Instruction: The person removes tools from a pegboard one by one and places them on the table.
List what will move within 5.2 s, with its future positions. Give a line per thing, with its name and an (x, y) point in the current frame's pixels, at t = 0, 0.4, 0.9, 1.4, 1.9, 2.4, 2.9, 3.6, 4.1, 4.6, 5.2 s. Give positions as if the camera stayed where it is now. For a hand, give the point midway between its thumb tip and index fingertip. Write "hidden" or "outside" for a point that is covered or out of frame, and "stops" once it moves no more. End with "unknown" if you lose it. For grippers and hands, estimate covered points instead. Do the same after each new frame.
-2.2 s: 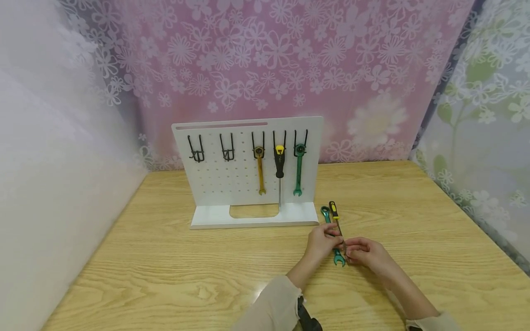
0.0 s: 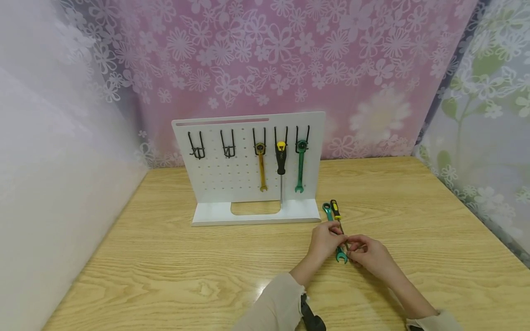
gold wrench: (262, 168) (262, 168) (262, 168) (262, 168) (262, 168) (262, 168) (262, 168) (263, 168) (264, 171) (265, 175) (265, 180)
left hand: (349, 230) (349, 231) (350, 229) (351, 225) (342, 212) (317, 192) (276, 173) (268, 167) (268, 171) (269, 172) (269, 176)
right hand: (352, 246) (354, 244) (355, 239) (356, 234) (354, 226) (334, 207) (298, 192) (271, 187) (273, 193) (274, 197) (274, 204)

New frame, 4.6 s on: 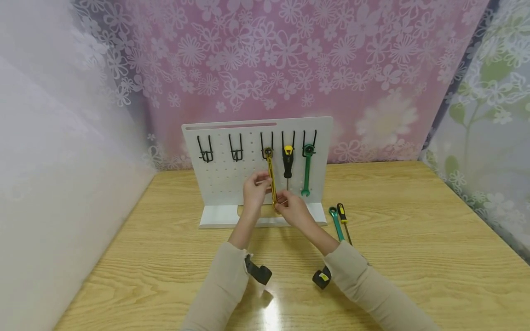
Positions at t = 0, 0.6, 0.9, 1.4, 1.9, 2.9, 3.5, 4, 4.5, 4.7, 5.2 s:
gold wrench: (272, 178) (272, 183) (273, 184) (275, 186) (291, 185) (335, 192) (349, 200) (356, 208) (356, 213) (355, 215) (357, 219)
left hand: (276, 176) (276, 180) (278, 182) (280, 182) (295, 182) (338, 189) (353, 201) (361, 209) (361, 215) (361, 218) (361, 223)
right hand: (280, 201) (281, 208) (282, 211) (284, 213) (300, 213) (342, 213) (357, 220) (365, 225) (366, 230) (366, 232) (369, 236)

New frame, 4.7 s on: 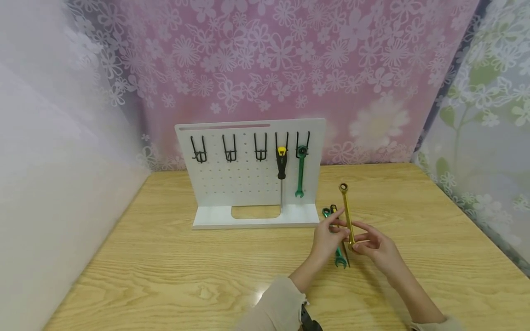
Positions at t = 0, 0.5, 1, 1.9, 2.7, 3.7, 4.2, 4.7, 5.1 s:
gold wrench: (347, 215) (349, 220) (349, 225) (351, 228) (350, 233) stops
left hand: (353, 219) (354, 224) (354, 227) (355, 229) (354, 234) stops
right hand: (358, 232) (361, 236) (361, 239) (363, 241) (362, 244) (360, 248) (361, 248) (360, 250) (362, 246)

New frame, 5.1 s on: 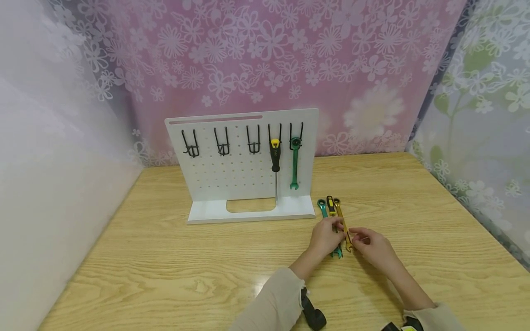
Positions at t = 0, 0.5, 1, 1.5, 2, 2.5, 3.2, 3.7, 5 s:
gold wrench: (343, 224) (335, 233) stops
large black screwdriver with yellow cap: (276, 171) (276, 171) (276, 171) (276, 171) (276, 171) (276, 170) (278, 171) (280, 174) (280, 185)
left hand: (350, 226) (350, 224) (345, 213) (322, 193) (286, 179) (281, 167) (283, 166) (283, 168) (283, 177)
right hand: (357, 236) (358, 231) (355, 223) (339, 209) (305, 193) (285, 189) (285, 196) (287, 201) (284, 221)

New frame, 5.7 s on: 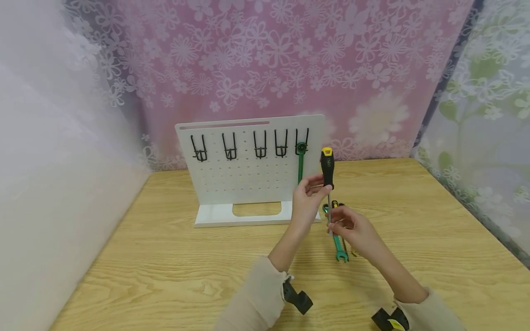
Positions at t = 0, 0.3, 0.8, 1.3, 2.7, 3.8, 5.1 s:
large black screwdriver with yellow cap: (329, 188) (339, 194) (351, 202) (354, 210) (358, 226) stops
left hand: (332, 180) (343, 185) (353, 195) (356, 202) (358, 217) (360, 218) (360, 222)
right hand: (333, 219) (344, 222) (357, 230) (362, 236) (367, 248) stops

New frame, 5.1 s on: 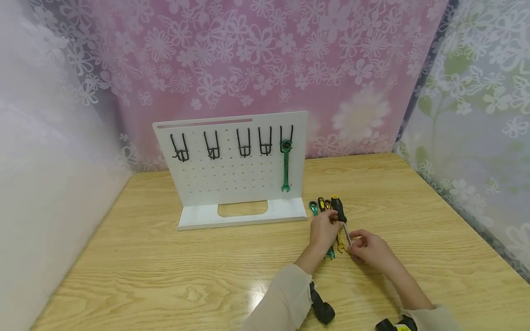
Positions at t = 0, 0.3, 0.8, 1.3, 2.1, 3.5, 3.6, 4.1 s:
left hand: (346, 217) (345, 218) (345, 218) (346, 216) (326, 201) (294, 171) stops
right hand: (354, 242) (355, 243) (355, 239) (358, 236) (348, 221) (296, 188) (297, 189) (300, 193)

